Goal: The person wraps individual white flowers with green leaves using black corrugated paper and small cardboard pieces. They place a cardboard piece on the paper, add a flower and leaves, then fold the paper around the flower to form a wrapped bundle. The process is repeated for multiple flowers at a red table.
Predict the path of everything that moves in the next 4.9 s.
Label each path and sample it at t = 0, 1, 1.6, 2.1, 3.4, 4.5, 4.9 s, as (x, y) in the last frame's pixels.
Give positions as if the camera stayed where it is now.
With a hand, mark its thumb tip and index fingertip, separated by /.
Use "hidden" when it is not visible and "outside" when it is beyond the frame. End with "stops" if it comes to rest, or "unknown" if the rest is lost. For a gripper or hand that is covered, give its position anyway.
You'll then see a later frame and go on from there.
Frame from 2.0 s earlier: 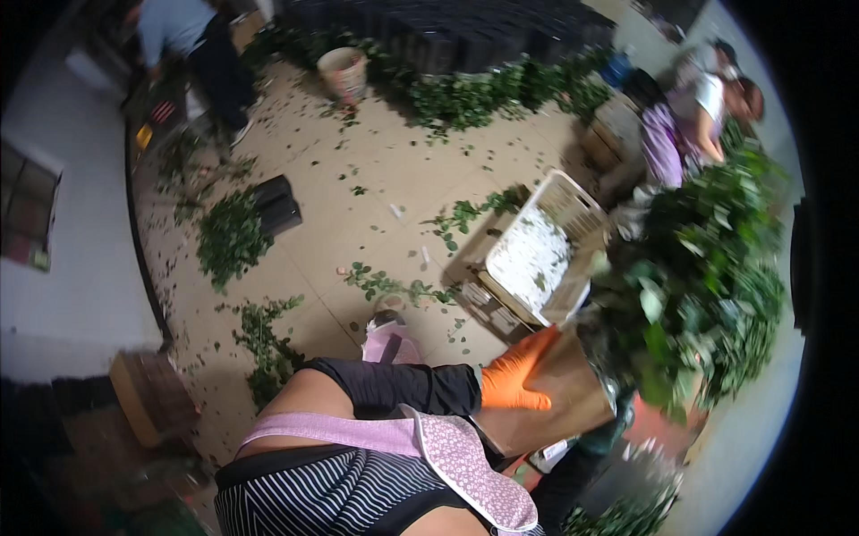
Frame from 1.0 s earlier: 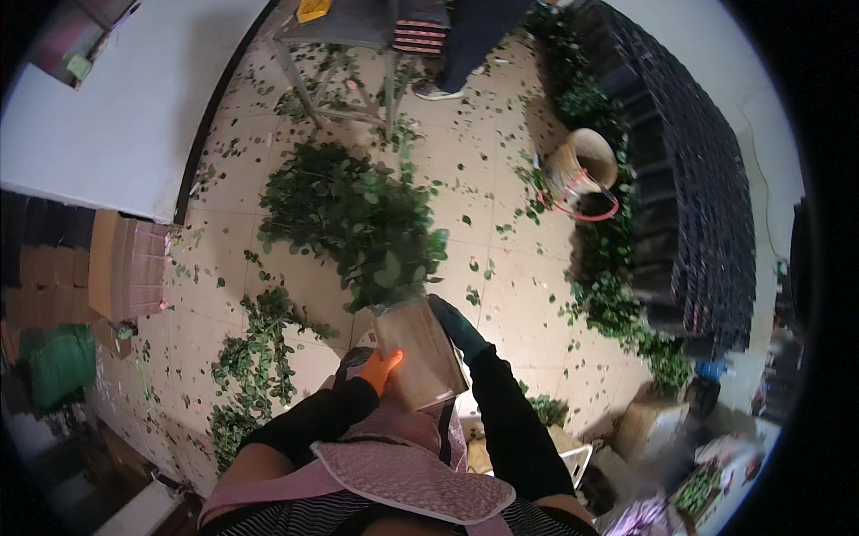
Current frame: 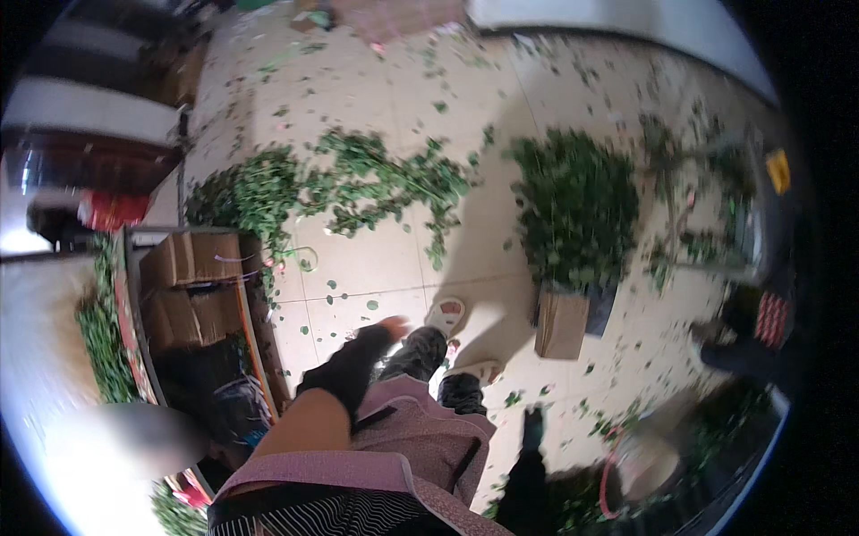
black corrugated paper sheet: hidden hidden hidden (225, 441) (108, 441) (148, 435) (151, 428)
left hand: (399, 328)/(403, 324) (359, 441)/(362, 438) (367, 422)/(373, 416) (260, 426)/(285, 445) (153, 449)/(156, 439) (177, 433)/(174, 425) (182, 432)/(175, 423)
right hand: (521, 399)/(533, 392) (259, 355)/(259, 347) (244, 410)/(244, 405) (240, 414)/(247, 412) (127, 422)/(121, 421) (163, 416)/(161, 419) (140, 377)/(141, 369)

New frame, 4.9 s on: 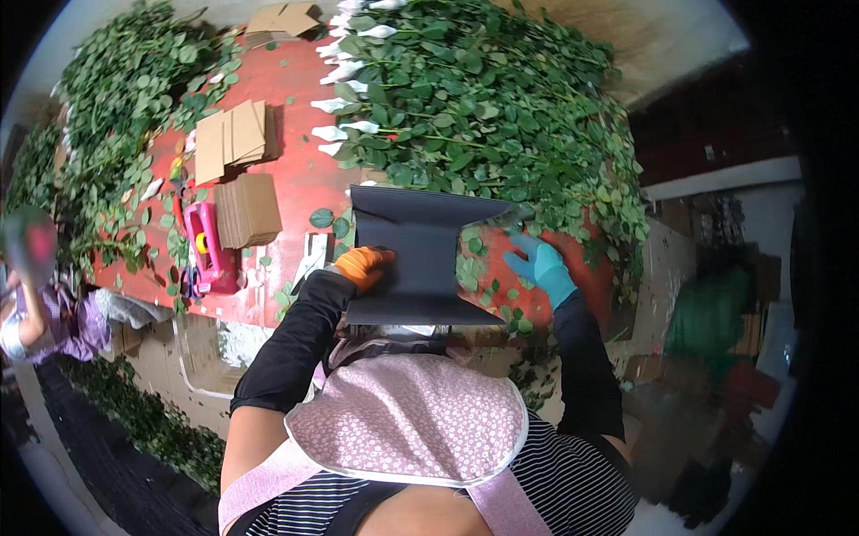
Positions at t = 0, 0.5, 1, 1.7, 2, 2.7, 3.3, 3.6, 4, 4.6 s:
black corrugated paper sheet: (419, 257) (400, 262) (392, 259) (417, 288) (417, 296) (416, 289) (424, 253) stops
small cardboard piece: hidden hidden (246, 196) (391, 259) (388, 254) (388, 253) hidden hidden hidden hidden
left hand: (377, 274)/(393, 255) (373, 267)/(385, 258) (242, 214)/(222, 198) (382, 274)/(378, 272) (377, 277)/(376, 272) (361, 275)/(384, 247) (348, 229)/(379, 219) (319, 203)/(347, 186) (268, 361)/(275, 349) (262, 374)/(258, 363)
right hand: (507, 260)/(511, 243) (406, 279)/(397, 251) (405, 286)/(392, 250) (418, 283)/(408, 262) (408, 287)/(395, 257) (407, 280)/(391, 256) (477, 390)/(478, 379) (431, 452)/(430, 444) (375, 463)/(371, 457) (364, 452)/(361, 448)

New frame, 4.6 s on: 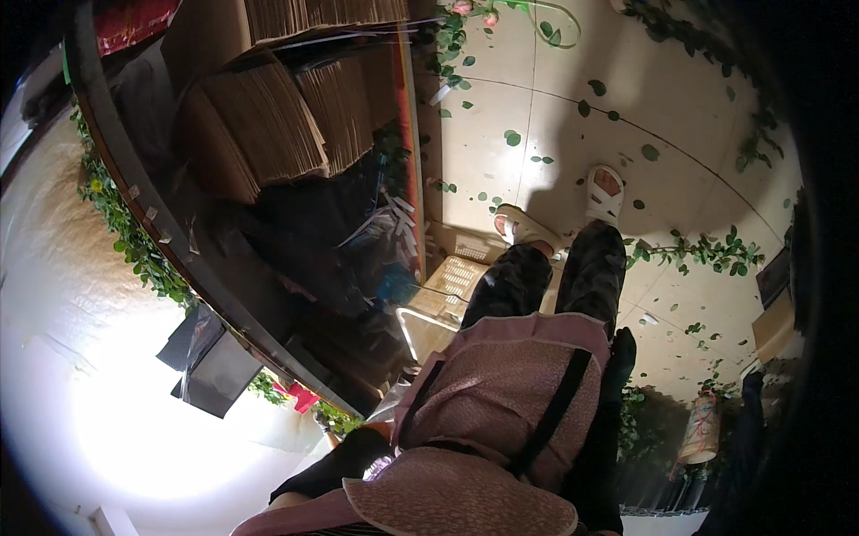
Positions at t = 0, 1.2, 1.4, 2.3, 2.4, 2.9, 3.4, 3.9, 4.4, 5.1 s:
black corrugated paper sheet: (208, 362) (208, 362) (208, 362) (234, 377) (235, 377) (233, 374) (240, 337) (231, 344) (242, 332) (246, 322)
small cardboard piece: hidden hidden (230, 372) (240, 352) (241, 351) (248, 352) (267, 325) (261, 331) (273, 317) (281, 305)
bunch of leafy roses: hidden hidden hidden hidden hidden hidden (208, 309) (203, 288) (210, 293) (227, 289)
left hand: (388, 409)/(389, 400) (431, 388)/(432, 389) (432, 376)/(436, 376) (272, 357)/(256, 346) (272, 358)/(256, 345) (268, 345)/(263, 330) (290, 327)/(282, 310) (285, 336)/(277, 317) (296, 324)/(291, 306) (305, 316)/(298, 297)
right hand: (624, 338)/(626, 326) (382, 300)/(382, 269) (121, 349)/(136, 334) (253, 344)/(249, 331) (256, 342)/(251, 330) (254, 344)/(253, 331) (202, 307)/(203, 303) (197, 287)/(196, 281) (201, 289)/(201, 286) (225, 287)/(223, 285)

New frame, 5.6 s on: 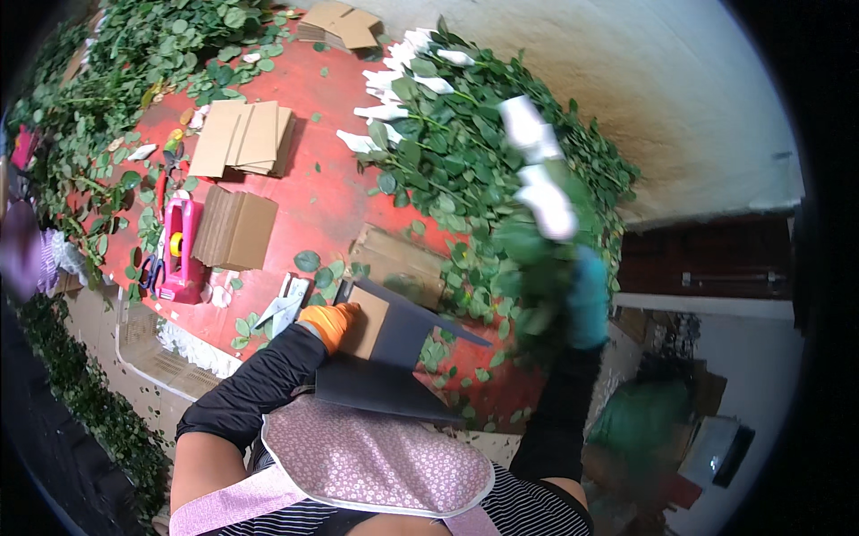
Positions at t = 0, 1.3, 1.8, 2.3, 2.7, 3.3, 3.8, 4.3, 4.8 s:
black corrugated paper sheet: (393, 348) (398, 347) (401, 293) (383, 382) stops
small cardboard piece: (362, 323) (357, 315) (369, 297) stops
bunch of leafy roses: (548, 248) (688, 459) (457, 387) (430, 346) (417, 352) (432, 356) (454, 366) (478, 390) (467, 386)
left hand: (336, 329)/(347, 318) (333, 321)/(346, 314) (352, 303)/(366, 297) (351, 328)/(353, 315) (336, 347)/(342, 337) (342, 347)/(363, 323) stops
right hand: (560, 262)/(559, 246) (714, 471)/(724, 466) (472, 391)/(463, 372) (454, 351)/(449, 332) (439, 364)/(428, 344) (457, 366)/(455, 335) (485, 388)/(479, 364) (513, 380)/(508, 365) (500, 382)/(496, 362)

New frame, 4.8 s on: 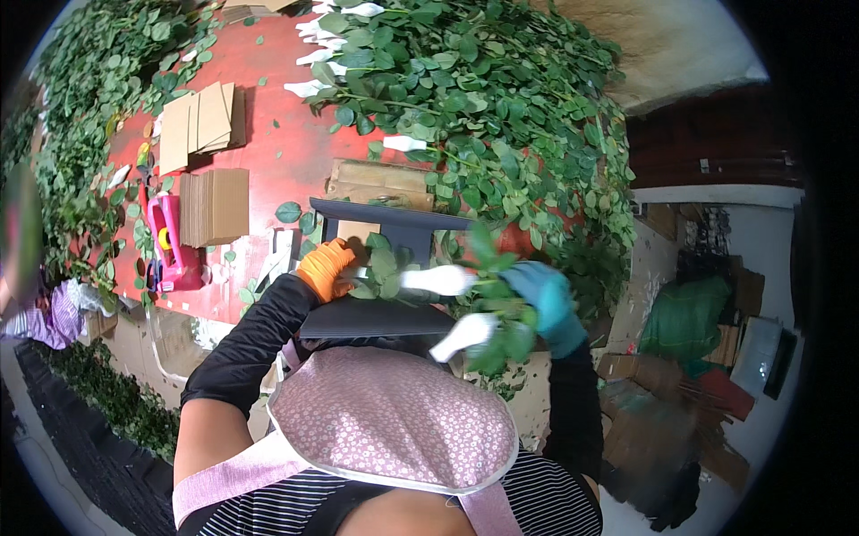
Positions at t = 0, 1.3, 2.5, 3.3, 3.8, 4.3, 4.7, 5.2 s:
bunch of leafy roses: (483, 301) (403, 261) (415, 277) (429, 274) (416, 274) (389, 275) stops
single leafy rose: (463, 154) (463, 154) (463, 154) (463, 154) (514, 135) (410, 237) (402, 240) (391, 245)
left hand: (349, 286)/(356, 260) (354, 291)/(363, 252) (334, 271)/(343, 257) (342, 278)/(358, 254) (347, 273)/(364, 252) (355, 269)/(370, 250) (352, 267)/(368, 251) (328, 250)/(335, 234)
right hand: (518, 291)/(508, 269) (436, 265)/(425, 227) (402, 281)/(394, 241) (510, 175)/(500, 161) (524, 171)/(520, 158) (444, 249)/(438, 237) (429, 260)/(429, 230) (402, 251)/(399, 233)

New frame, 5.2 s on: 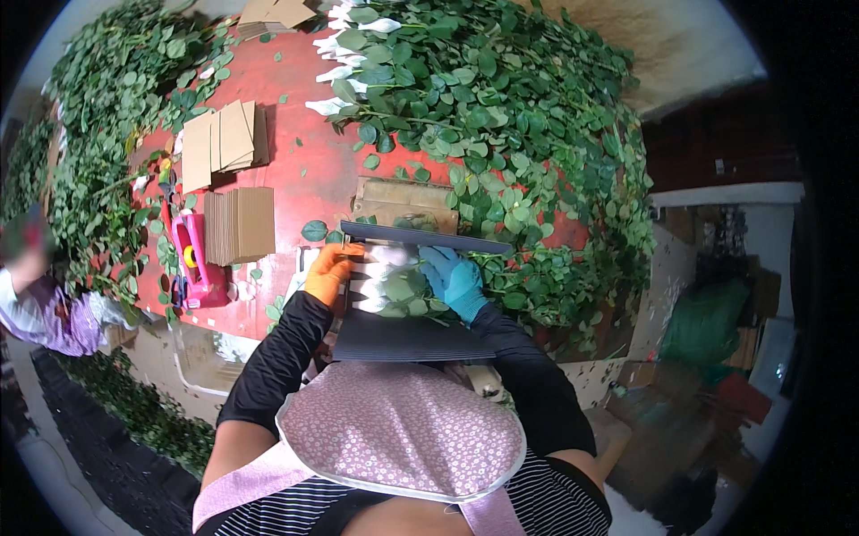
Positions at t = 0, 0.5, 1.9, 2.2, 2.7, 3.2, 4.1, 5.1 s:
white foam bud sleeves: (373, 279) (373, 279) (309, 276) (351, 294) (342, 271) hidden hidden hidden
left hand: (354, 268)/(361, 253) (330, 248)/(338, 247) (288, 257)/(290, 247) (329, 273)/(331, 267) (328, 290)/(333, 287) (241, 384)/(220, 353) (366, 306)/(359, 305) (254, 333)/(357, 271)
right hand: (427, 268)/(424, 250) (426, 275)/(420, 253) (426, 276)/(422, 263) (427, 275)/(421, 261) (427, 275)/(419, 255) (437, 281)/(433, 256) (406, 310)/(408, 309) (354, 357)/(322, 256)

